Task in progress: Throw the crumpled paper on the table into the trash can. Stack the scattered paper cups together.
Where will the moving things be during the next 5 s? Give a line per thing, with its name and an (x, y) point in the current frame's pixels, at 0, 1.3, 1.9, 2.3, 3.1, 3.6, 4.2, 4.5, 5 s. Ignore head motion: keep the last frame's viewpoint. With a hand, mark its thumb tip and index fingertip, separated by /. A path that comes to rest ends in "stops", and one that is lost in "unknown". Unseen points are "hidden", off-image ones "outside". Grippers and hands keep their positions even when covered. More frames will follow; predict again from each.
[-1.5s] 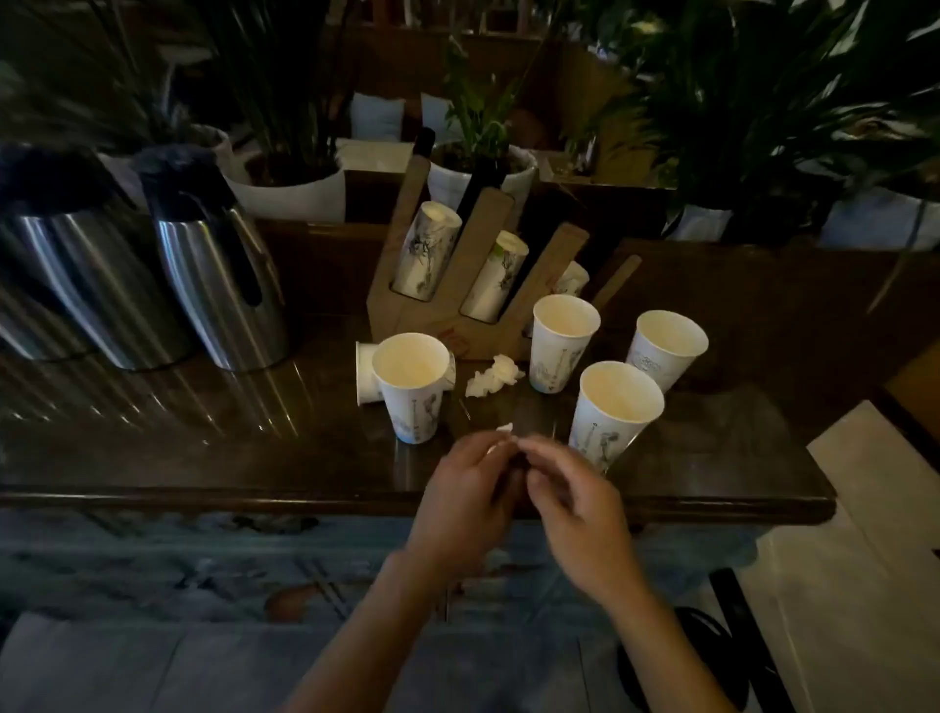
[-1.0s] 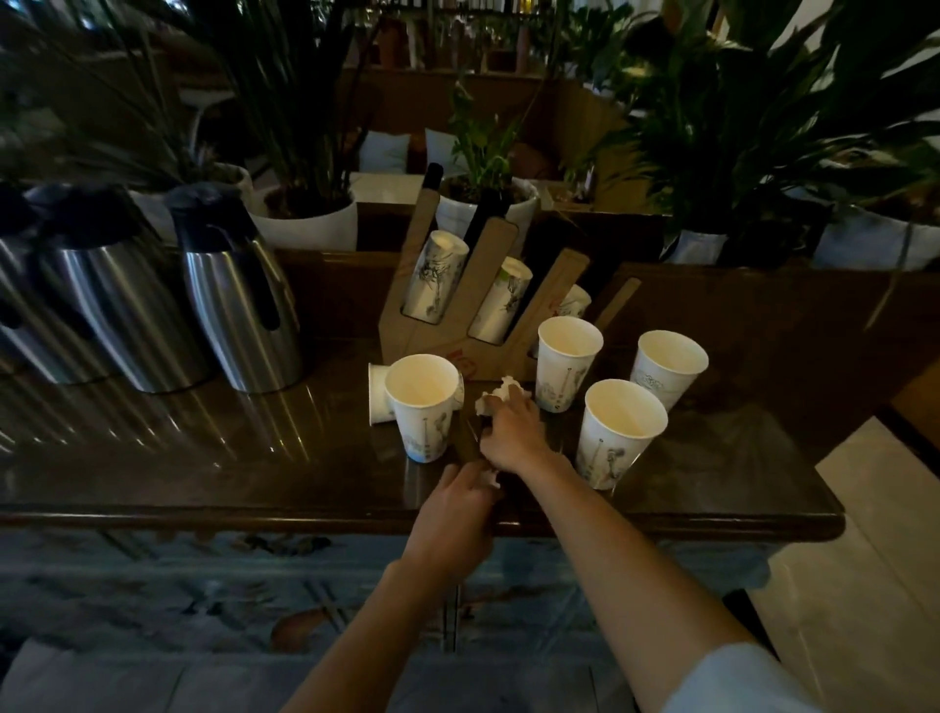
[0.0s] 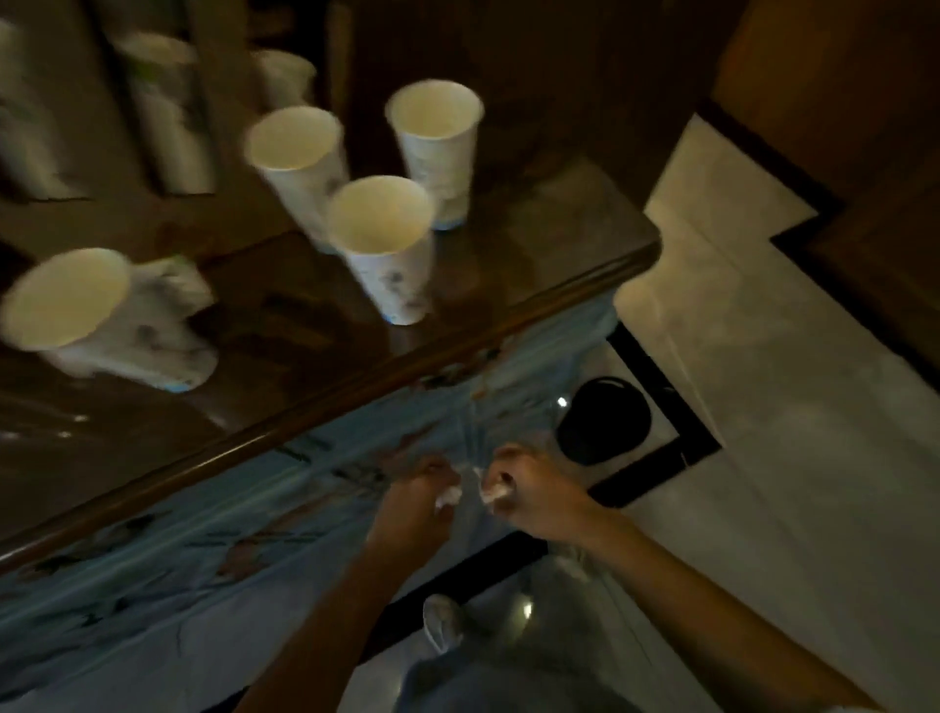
small crumpled white paper: (448, 497) (577, 444) (577, 444) hidden hidden hidden hidden hidden hidden
crumpled white paper: (492, 490) (595, 449) (595, 449) hidden hidden hidden hidden hidden hidden
white printed paper cup: (110, 323) (110, 323) (110, 323) (110, 323) (95, 344) outside (155, 337) (144, 333) (232, 292)
white printed paper cup: (162, 291) (162, 291) (162, 291) (162, 291) (138, 283) (108, 238) (162, 251) (188, 289) (261, 267)
left hand: (446, 503)/(456, 488) (599, 466)/(593, 463) unknown
right hand: (498, 505)/(492, 498) (609, 472)/(607, 462) unknown

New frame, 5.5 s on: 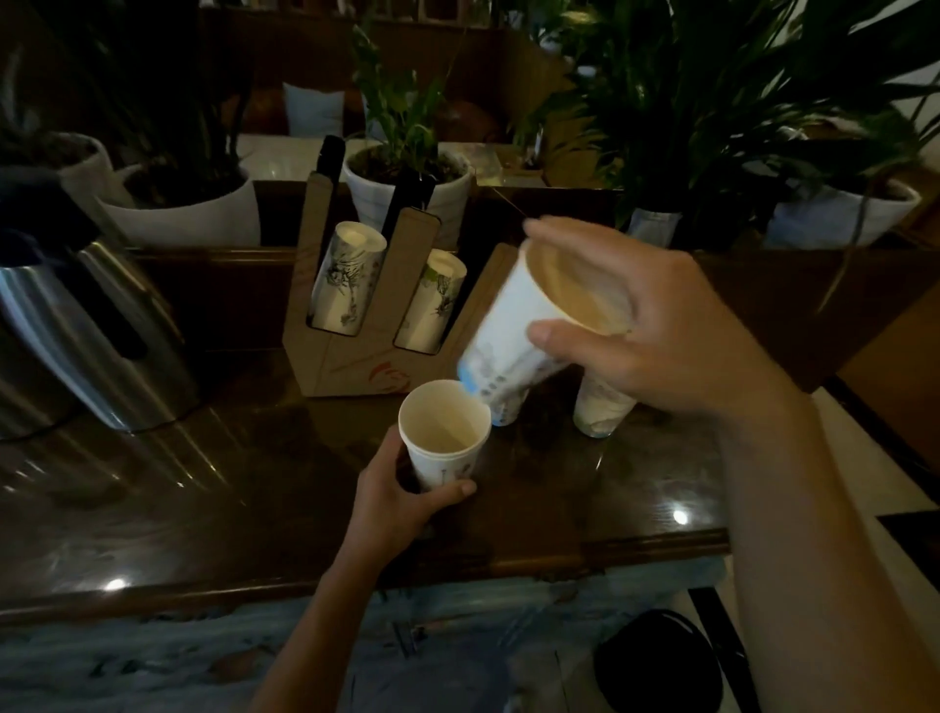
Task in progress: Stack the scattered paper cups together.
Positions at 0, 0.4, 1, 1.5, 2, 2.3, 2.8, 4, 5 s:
white printed paper cup: (444, 445) (444, 461) (445, 451) (445, 449) (451, 456) (449, 463) (451, 456) (452, 465) (388, 378)
white printed paper cup: (444, 419) (444, 447) hidden hidden hidden hidden hidden hidden hidden
white printed paper cup: (532, 320) (451, 399) (446, 414) (446, 414) (452, 422) (449, 441) hidden hidden hidden
white printed paper cup: (507, 407) (507, 407) (507, 407) (505, 381) (464, 326) (465, 375) (450, 407) (452, 435) hidden
white printed paper cup: (604, 403) (604, 403) (604, 403) (604, 403) (604, 403) (604, 403) (604, 403) (451, 404) hidden
left hand: (472, 491)/(429, 410) (468, 485)/(429, 414) (468, 489)/(428, 416) (466, 488)/(429, 415) (475, 485)/(440, 417) (474, 480)/(438, 415) (474, 481)/(436, 416) (477, 478)/(438, 410) (436, 463)/(370, 368)
right hand: (535, 327)/(535, 221) (433, 402)/(408, 335) (465, 320)/(454, 291) (483, 369)/(482, 306) (436, 313)/(433, 225) (435, 351)/(428, 282) (451, 365)/(455, 331) (373, 372)/(461, 362) (426, 416)/(433, 393)

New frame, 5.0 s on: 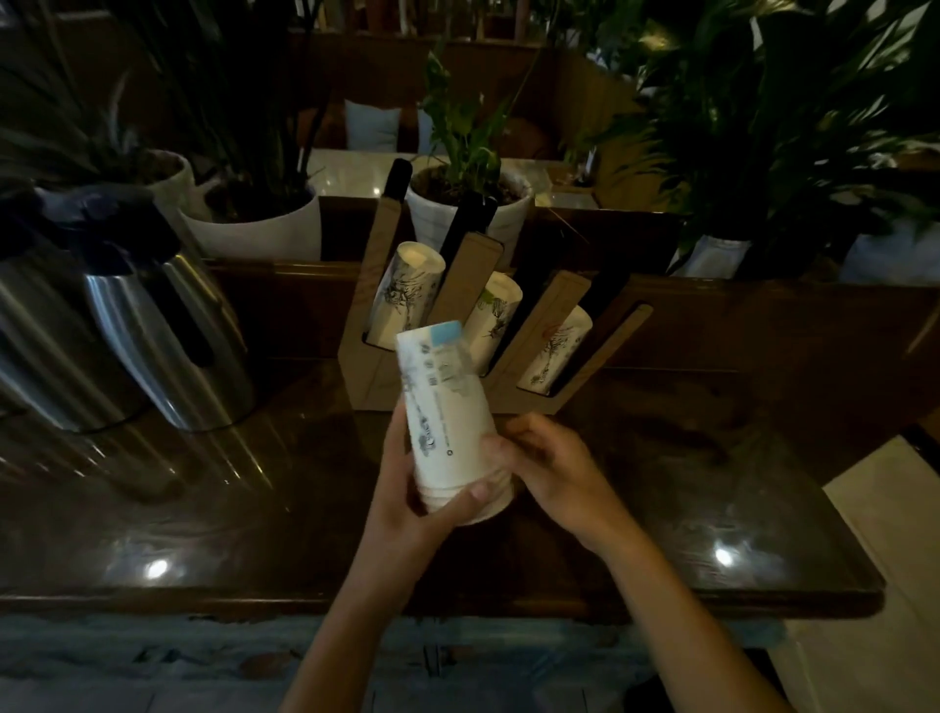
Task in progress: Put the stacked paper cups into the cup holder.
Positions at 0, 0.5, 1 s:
white printed paper cup: (445, 404) (625, 210) (429, 206)
left hand: (490, 497)/(427, 393) (439, 378)/(405, 301) (417, 448)/(395, 394)
right hand: (482, 448)/(487, 421) (613, 184)/(657, 181) (401, 204)/(434, 166)

